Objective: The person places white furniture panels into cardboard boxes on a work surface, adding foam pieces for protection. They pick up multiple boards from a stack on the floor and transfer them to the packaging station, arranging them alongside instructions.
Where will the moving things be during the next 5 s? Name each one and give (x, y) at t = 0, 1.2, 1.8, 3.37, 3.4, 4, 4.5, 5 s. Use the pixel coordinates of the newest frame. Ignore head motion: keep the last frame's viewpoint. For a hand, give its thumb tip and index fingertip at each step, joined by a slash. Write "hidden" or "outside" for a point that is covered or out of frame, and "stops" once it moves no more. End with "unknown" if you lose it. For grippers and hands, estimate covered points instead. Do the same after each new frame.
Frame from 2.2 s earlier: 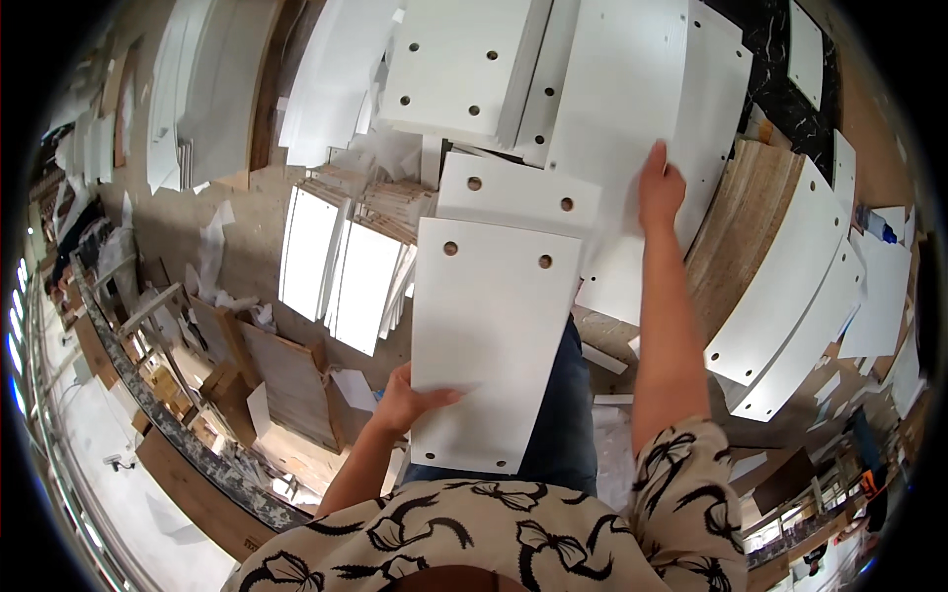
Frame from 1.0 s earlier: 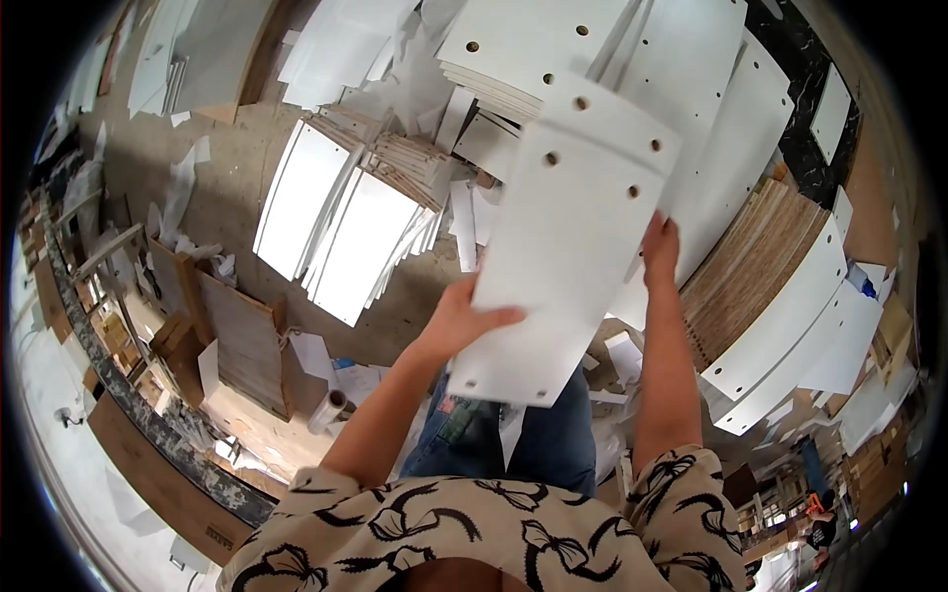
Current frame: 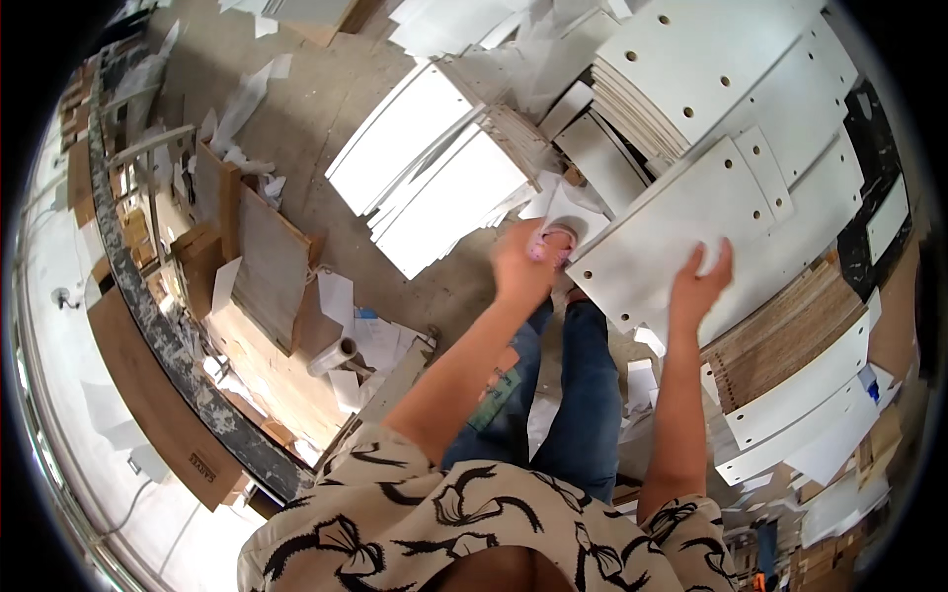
pair of short white panels with drilled holes: (681, 229) (681, 229) (681, 229) (586, 254) (579, 257) (420, 464) (289, 479) (189, 501)
long white panel with drilled holes: (770, 126) (770, 126) (770, 126) (698, 235) (695, 231) (614, 494) (366, 568) (61, 438)
pair of narrow white grooved panels: (397, 138) (390, 157) (669, 245) (592, 303) (589, 306) (480, 460) (356, 450) (174, 466)
left hand: (552, 241)/(532, 222) (361, 220)/(356, 212) (615, 330)/(594, 301) (514, 324)/(521, 311) (517, 321)/(522, 307) (386, 485)/(385, 447) (281, 515)/(294, 480) (192, 555)/(206, 529)
right hand: (684, 241)/(705, 237) (447, 139)/(452, 99) (741, 238)/(760, 214) (769, 148)/(785, 152) (771, 147)/(789, 154) (818, 264)/(807, 242) (751, 349)/(774, 255) unknown

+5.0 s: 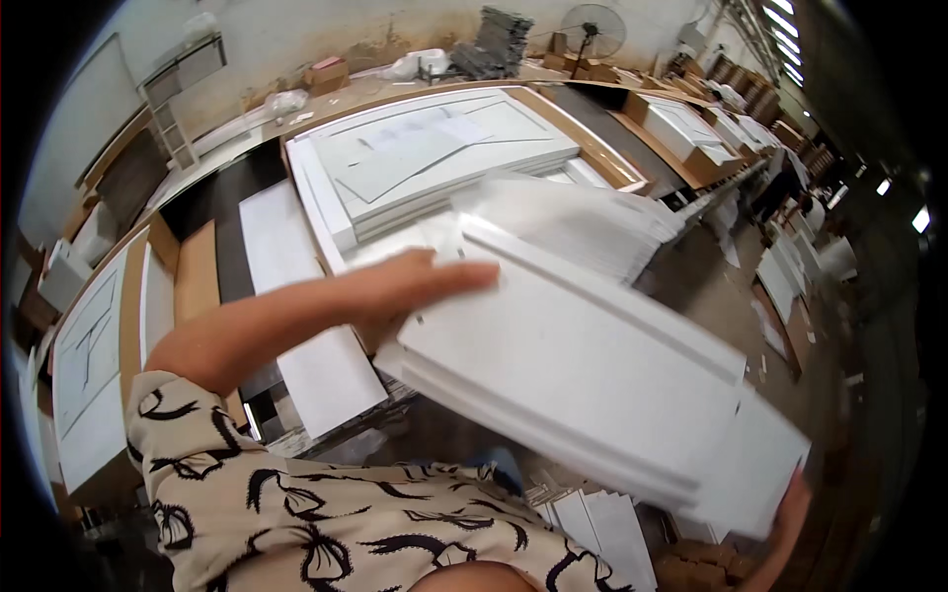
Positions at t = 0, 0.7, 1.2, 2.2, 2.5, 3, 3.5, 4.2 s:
pair of short white panels with drilled holes: (555, 414) (451, 237) (434, 256) (421, 278) (428, 250) (457, 219) (449, 228) (429, 243)
long white panel with drilled holes: (741, 459) (571, 170) (537, 182) (505, 195) (499, 183) (520, 179) (507, 189) (494, 233)
pair of narrow white grooved panels: (570, 355) (419, 209) (399, 237) (389, 249) (390, 235) (405, 224) (401, 235) (399, 233)
left hand: (490, 276)/(466, 294) (347, 205)/(348, 224) (332, 246)/(328, 270) (346, 331)/(301, 270) (349, 286)/(312, 254) (401, 280)/(373, 222) stops
right hand: (796, 466)/(779, 480) (621, 138)/(630, 153) (573, 167)/(582, 180) (560, 173)/(559, 184) (558, 180)/(568, 187) (569, 173)/(567, 165) (568, 190)/(566, 175) (578, 191)/(563, 179)

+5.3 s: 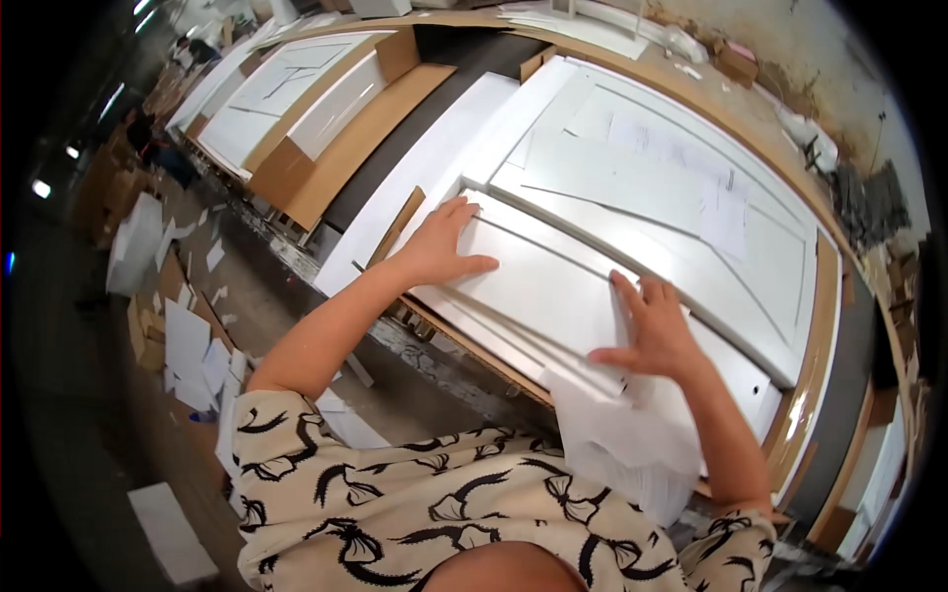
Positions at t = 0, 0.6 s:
left hand: (491, 262)/(471, 203) (478, 228)/(462, 206)
right hand: (597, 357)/(622, 276) (604, 368)/(595, 280)

